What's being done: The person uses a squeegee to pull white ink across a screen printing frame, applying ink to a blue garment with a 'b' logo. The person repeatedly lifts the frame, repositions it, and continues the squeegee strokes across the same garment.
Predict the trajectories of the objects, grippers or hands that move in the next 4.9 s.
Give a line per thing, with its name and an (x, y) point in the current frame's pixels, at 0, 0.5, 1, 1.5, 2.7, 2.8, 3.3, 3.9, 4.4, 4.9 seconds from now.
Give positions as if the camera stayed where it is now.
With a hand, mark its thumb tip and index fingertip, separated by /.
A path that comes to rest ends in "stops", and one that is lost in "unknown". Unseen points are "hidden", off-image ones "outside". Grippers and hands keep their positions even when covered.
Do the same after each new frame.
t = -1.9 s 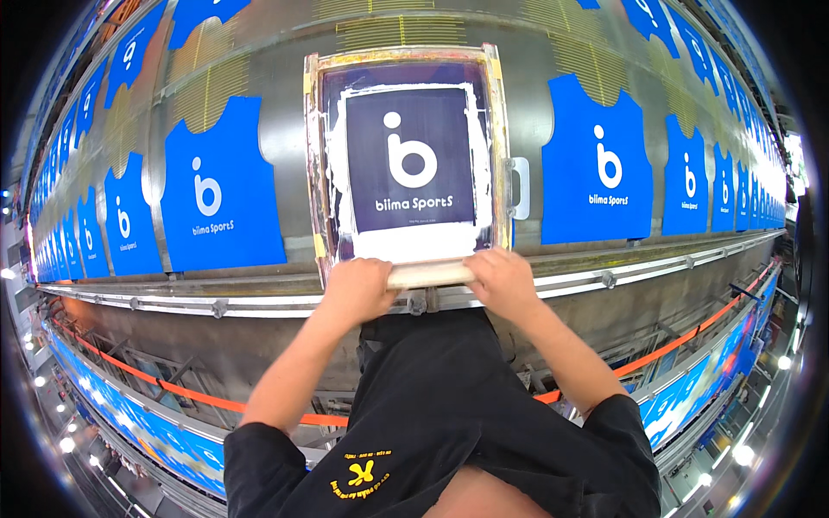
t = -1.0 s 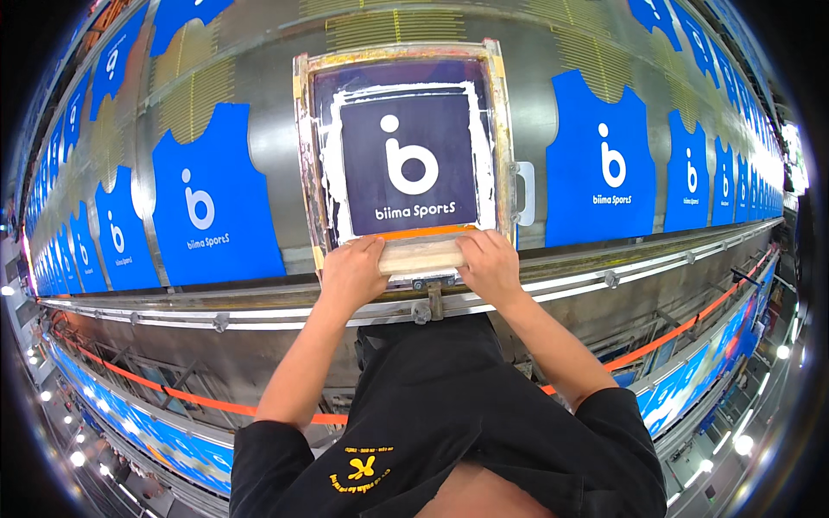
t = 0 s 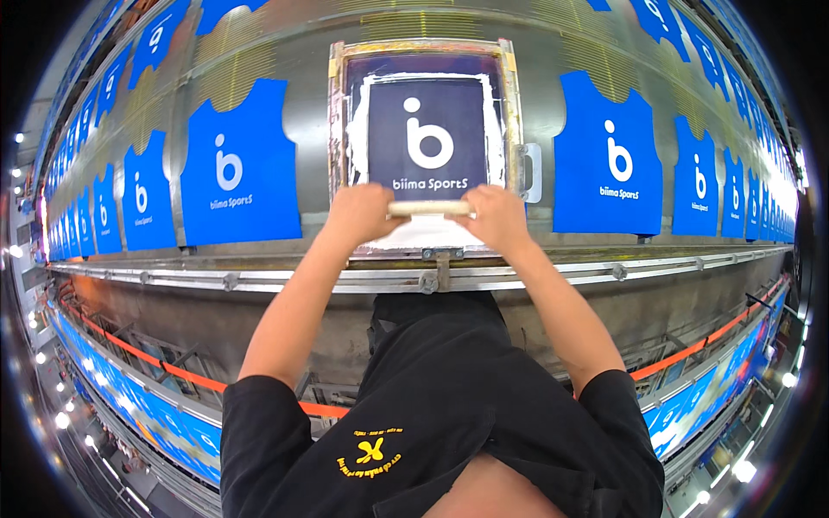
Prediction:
wooden squeegee with orange blade: (429, 208) (429, 193) (433, 74) (437, 184) (191, 183) (181, 180) (190, 167) (214, 141) (244, 110) (238, 112)
screen printing frame with 'b' logo stencil: (426, 146) (426, 146) (435, 153) (433, 142) (252, 168) (237, 170) (244, 168) (253, 168) (258, 170) (241, 171)
left hand: (404, 222)/(382, 213) (406, 211)/(390, 191) (412, 87)/(400, 78) (402, 201)/(419, 174) (191, 210)/(189, 210) (185, 202)/(183, 205) (194, 189)/(190, 194) (208, 166)/(207, 162) (225, 125)/(229, 113) (224, 127)/(217, 124)
right hand: (449, 221)/(467, 205) (448, 198)/(471, 190) (549, 151)/(548, 157) (536, 135)/(539, 135) (311, 155)/(326, 148) (309, 155)/(326, 148) (308, 156)/(326, 149) (307, 158)/(327, 149) (308, 164)/(327, 159) (251, 118)/(264, 105)

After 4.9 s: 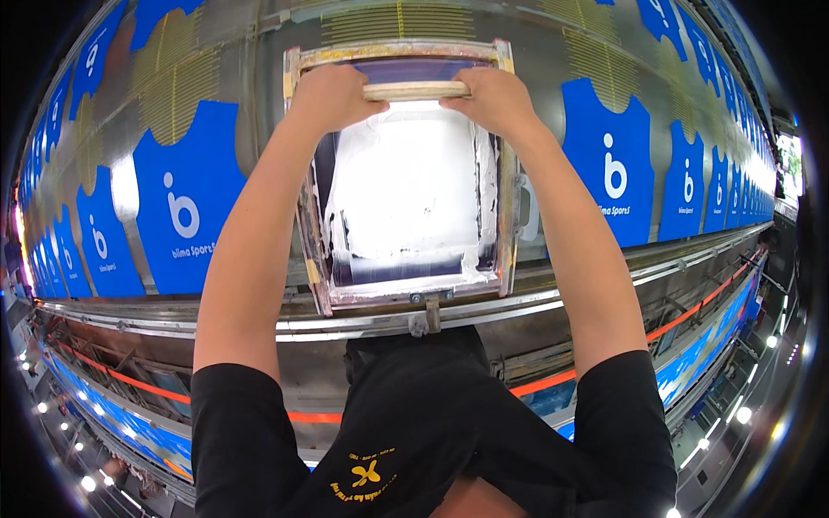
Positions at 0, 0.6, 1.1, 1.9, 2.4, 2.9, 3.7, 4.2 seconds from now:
wooden squeegee with orange blade: (412, 92) (419, 271) (420, 180) (423, 243) (421, 149) (435, 237) (425, 92) (420, 268)
left hand: (384, 109)/(354, 101) (379, 295)/(379, 262) (385, 197)/(367, 184) (389, 253)/(372, 238) (389, 166)/(371, 153) (419, 259)/(382, 243) (403, 107)/(385, 91) (392, 285)/(404, 257)
right hand: (445, 108)/(459, 94) (461, 285)/(458, 266) (466, 192)/(473, 177) (464, 244)/(469, 230) (454, 159)/(466, 144) (454, 252)/(475, 235) (526, 168)/(524, 170) (538, 156)/(538, 155)

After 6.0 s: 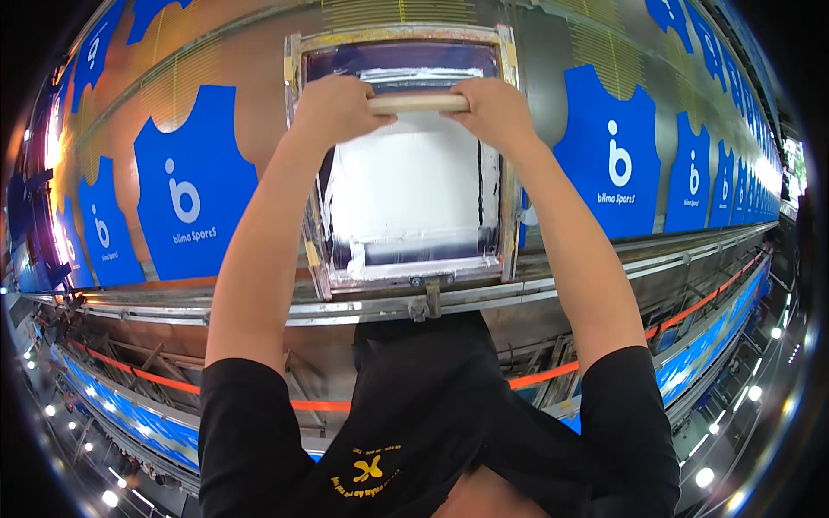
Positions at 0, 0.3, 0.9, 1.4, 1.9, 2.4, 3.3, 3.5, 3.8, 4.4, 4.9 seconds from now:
wooden squeegee with orange blade: (416, 104) (422, 243) (426, 107) (421, 219) (418, 66) (420, 252) (422, 77) (419, 79) (423, 190) (439, 286) (549, 227)
screen printing frame with 'b' logo stencil: (409, 164) (409, 164) (409, 164) (409, 164) (409, 164) (409, 164) (410, 155) (412, 154) (410, 148) (422, 167) (629, 282)
left hand: (390, 123)/(364, 108) (389, 261)/(382, 230) (391, 130)/(370, 123) (386, 231)/(379, 207) (387, 89)/(365, 80) (395, 261)/(378, 242) (403, 95)/(385, 69) (392, 91)/(395, 73) (388, 212)/(399, 182) (412, 310)/(399, 291) (538, 250)/(536, 245)
right hand: (446, 114)/(457, 105) (465, 248)/(460, 233) (461, 124)/(474, 110) (463, 223)/(463, 209) (447, 84)/(467, 74) (450, 256)/(462, 237) (524, 146)/(525, 149) (529, 146)/(526, 148) (528, 143)/(527, 145) (558, 145)/(554, 148) (672, 342)/(671, 333)

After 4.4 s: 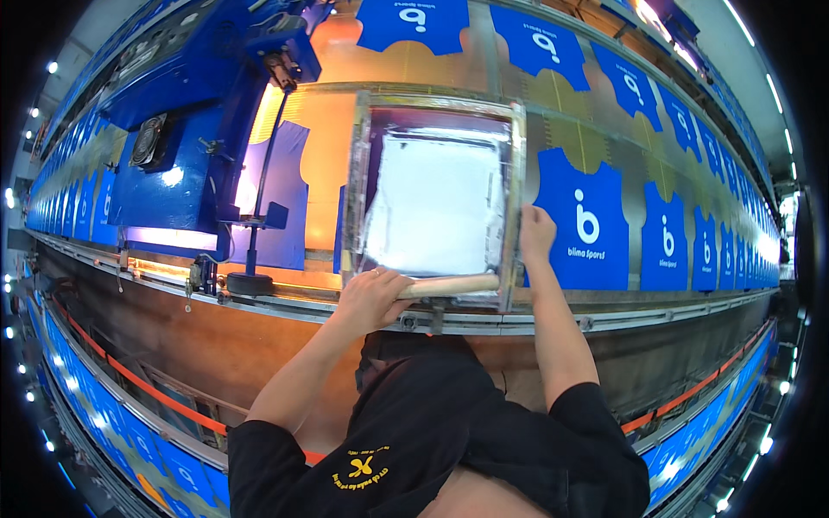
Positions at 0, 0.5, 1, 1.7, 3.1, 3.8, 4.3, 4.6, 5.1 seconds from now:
wooden squeegee with orange blade: (437, 285) (513, 240) (574, 351) (151, 319) (93, 225) (136, 206) (149, 180) (175, 157) (182, 151)
screen printing frame with 'b' logo stencil: (434, 201) (581, 273) (600, 390) (276, 347) (132, 200) (177, 196) (194, 198) (197, 204) (175, 196)
left hand: (414, 302)/(407, 285) (504, 250)/(508, 262) (567, 351)/(556, 342) (131, 334)/(184, 330) (82, 232)/(95, 228) (130, 202)/(144, 206) (140, 195)/(144, 190) (167, 165)/(168, 156) (176, 160)/(174, 158)
right hand: (528, 206)/(528, 212) (648, 359)/(647, 355) (613, 464)/(610, 454) (537, 448)/(531, 424) (153, 181)/(161, 181) (212, 180)/(223, 181) (218, 188)/(230, 188) (216, 192)/(227, 193) (184, 152)/(195, 139)

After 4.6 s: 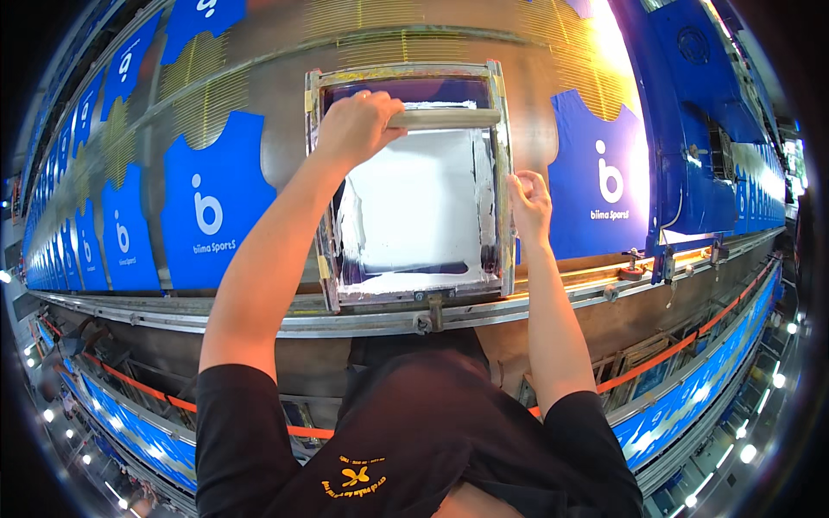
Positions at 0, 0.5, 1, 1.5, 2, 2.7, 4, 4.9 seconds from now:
wooden squeegee with orange blade: (429, 119) (418, 106) (419, 248) (425, 294) (420, 110) (420, 117) (433, 175) (420, 278)
left hand: (401, 133)/(394, 115) (389, 120)/(366, 116) (387, 259)/(381, 241) (384, 303)/(380, 288) (393, 125)/(371, 119) (396, 139)/(367, 131) (410, 198)/(386, 173) (394, 293)/(407, 271)
right hand: (508, 177)/(515, 178) (457, 114)/(473, 93) (456, 256)/(459, 237) (467, 297)/(468, 283) (449, 120)/(463, 112) (448, 130)/(466, 121) (537, 162)/(538, 168) (526, 156)/(525, 159)

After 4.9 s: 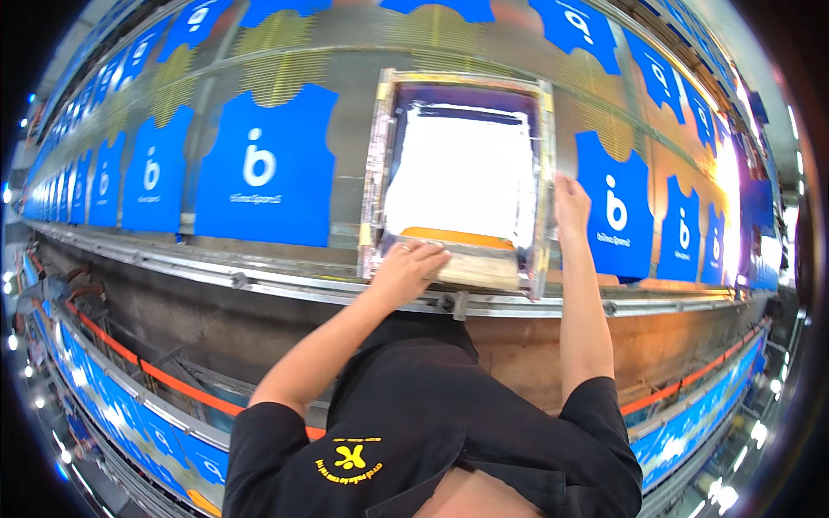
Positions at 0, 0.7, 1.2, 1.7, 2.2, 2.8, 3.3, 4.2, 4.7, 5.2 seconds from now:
wooden squeegee with orange blade: (456, 262) (257, 238) (272, 124) (279, 110) (262, 237) (272, 129) (258, 213) (255, 231) (253, 218) (269, 123)
screen printing frame with 'b' logo stencil: (459, 181) (277, 166) (283, 174) (268, 169) stops
left hand: (428, 273)/(446, 252) (236, 246)/(248, 226) (248, 134)/(258, 123) (264, 124)/(250, 122) (239, 248)/(242, 224) (254, 144)/(246, 142) (236, 217)/(239, 202) (237, 234)/(237, 221) (245, 229)/(228, 217) (256, 135)/(245, 127)
right hand: (557, 173)/(554, 179) (357, 165)/(364, 169) (346, 169)/(356, 175) (288, 115)/(302, 106) (284, 256)/(279, 232) (288, 139)/(296, 130) (282, 223)/(281, 207) (276, 242)/(275, 226) (257, 233)/(283, 219) (362, 158)/(375, 166)

